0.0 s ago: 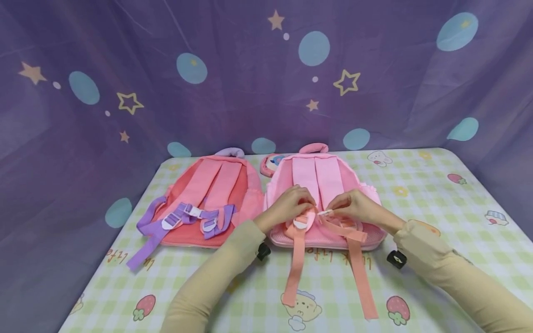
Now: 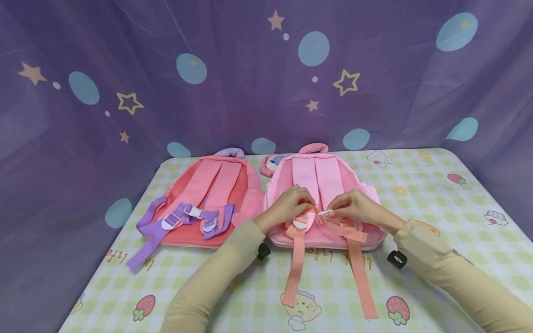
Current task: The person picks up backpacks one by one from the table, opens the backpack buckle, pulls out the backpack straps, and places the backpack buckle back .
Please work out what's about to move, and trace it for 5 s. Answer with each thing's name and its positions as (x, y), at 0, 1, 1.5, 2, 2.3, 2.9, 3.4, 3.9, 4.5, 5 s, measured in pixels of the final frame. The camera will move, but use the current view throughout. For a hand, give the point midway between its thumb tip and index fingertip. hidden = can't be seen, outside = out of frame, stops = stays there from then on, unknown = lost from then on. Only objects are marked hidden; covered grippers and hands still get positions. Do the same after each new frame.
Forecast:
left hand: (308, 205) (313, 214) (314, 215) (308, 209) (306, 206) (303, 203) (303, 203) (301, 202) stops
right hand: (323, 212) (324, 218) (324, 217) (325, 220) (324, 221) (325, 223) (325, 224) (326, 226) (326, 229) (325, 231)

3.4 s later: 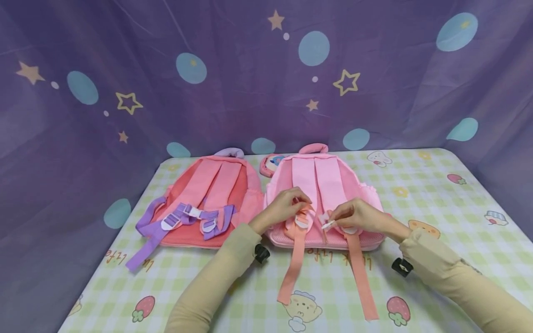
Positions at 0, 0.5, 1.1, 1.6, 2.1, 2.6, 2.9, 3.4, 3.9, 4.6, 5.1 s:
light pink backpack with peach straps: (321, 195) (321, 195) (320, 194) (320, 194) (320, 195) (320, 194) (320, 194) (320, 194) (320, 194) (324, 195) (333, 194)
left hand: (303, 203) (301, 203) (298, 202) (299, 202) (299, 202) (300, 207) (298, 211) (293, 225) (287, 235) (291, 235) (302, 233)
right hand: (325, 224) (326, 226) (326, 229) (325, 231) (328, 232) (339, 227) (348, 221) (351, 224) (347, 234) (353, 233) (363, 232)

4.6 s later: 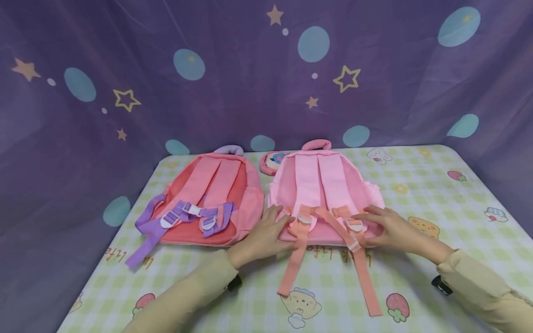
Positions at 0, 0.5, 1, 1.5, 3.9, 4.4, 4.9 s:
light pink backpack with peach straps: (324, 192) (333, 192) (347, 191) (363, 190) (416, 190) stops
left hand: (291, 233) (301, 230) (317, 229) (335, 226) (394, 224) (377, 219) (344, 208)
right hand: (352, 231) (363, 230) (382, 229) (399, 226) unknown

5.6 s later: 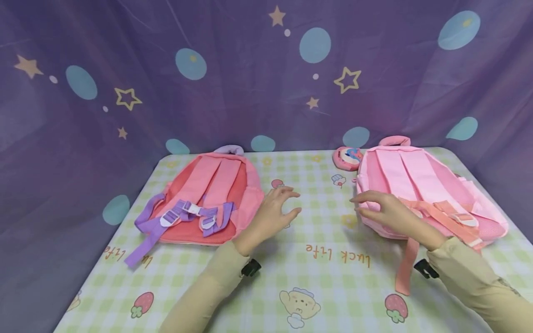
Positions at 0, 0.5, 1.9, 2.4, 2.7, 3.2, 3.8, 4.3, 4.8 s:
coral backpack with purple straps: (208, 198) (208, 198) (208, 198) (208, 198) (208, 199) (209, 199) (218, 200) (237, 200) (253, 199)
left hand: (294, 203) (262, 204) (179, 215) (160, 219) (158, 221) (159, 222) (170, 227) (189, 228) (205, 230)
right hand: (349, 205) (318, 209) (254, 221) (237, 232) (230, 238) (232, 241) (245, 241) (265, 241) (284, 242)

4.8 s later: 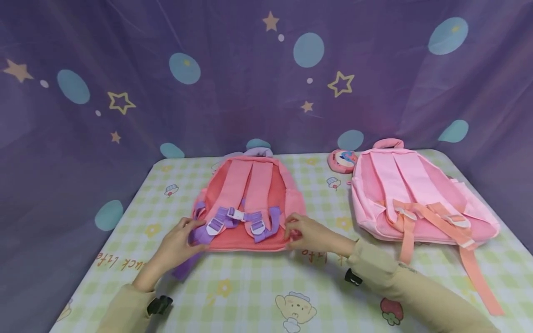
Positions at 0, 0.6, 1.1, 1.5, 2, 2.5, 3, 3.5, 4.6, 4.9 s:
coral backpack with purple straps: (248, 203) (262, 203) (273, 203) (282, 203) stops
left hand: (200, 234) (216, 235) (228, 236) (239, 239) (242, 236) (251, 215) (266, 212) stops
right hand: (280, 245) (297, 245) (311, 245) (324, 245) (330, 241) (311, 230) (293, 221) (282, 216) (276, 216) (276, 215)

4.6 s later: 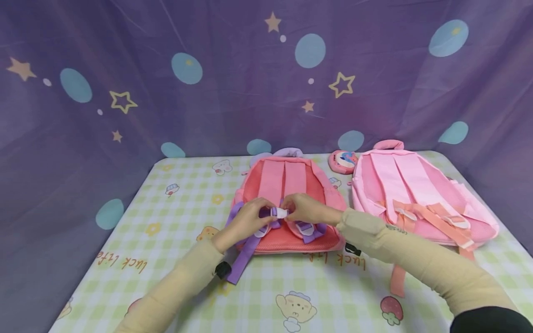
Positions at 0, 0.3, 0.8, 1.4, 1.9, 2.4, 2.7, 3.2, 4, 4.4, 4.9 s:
left hand: (270, 213) (270, 213) (272, 212) (273, 213) (269, 212) (265, 208) (262, 206) (262, 206) (262, 205) (265, 206) (266, 206)

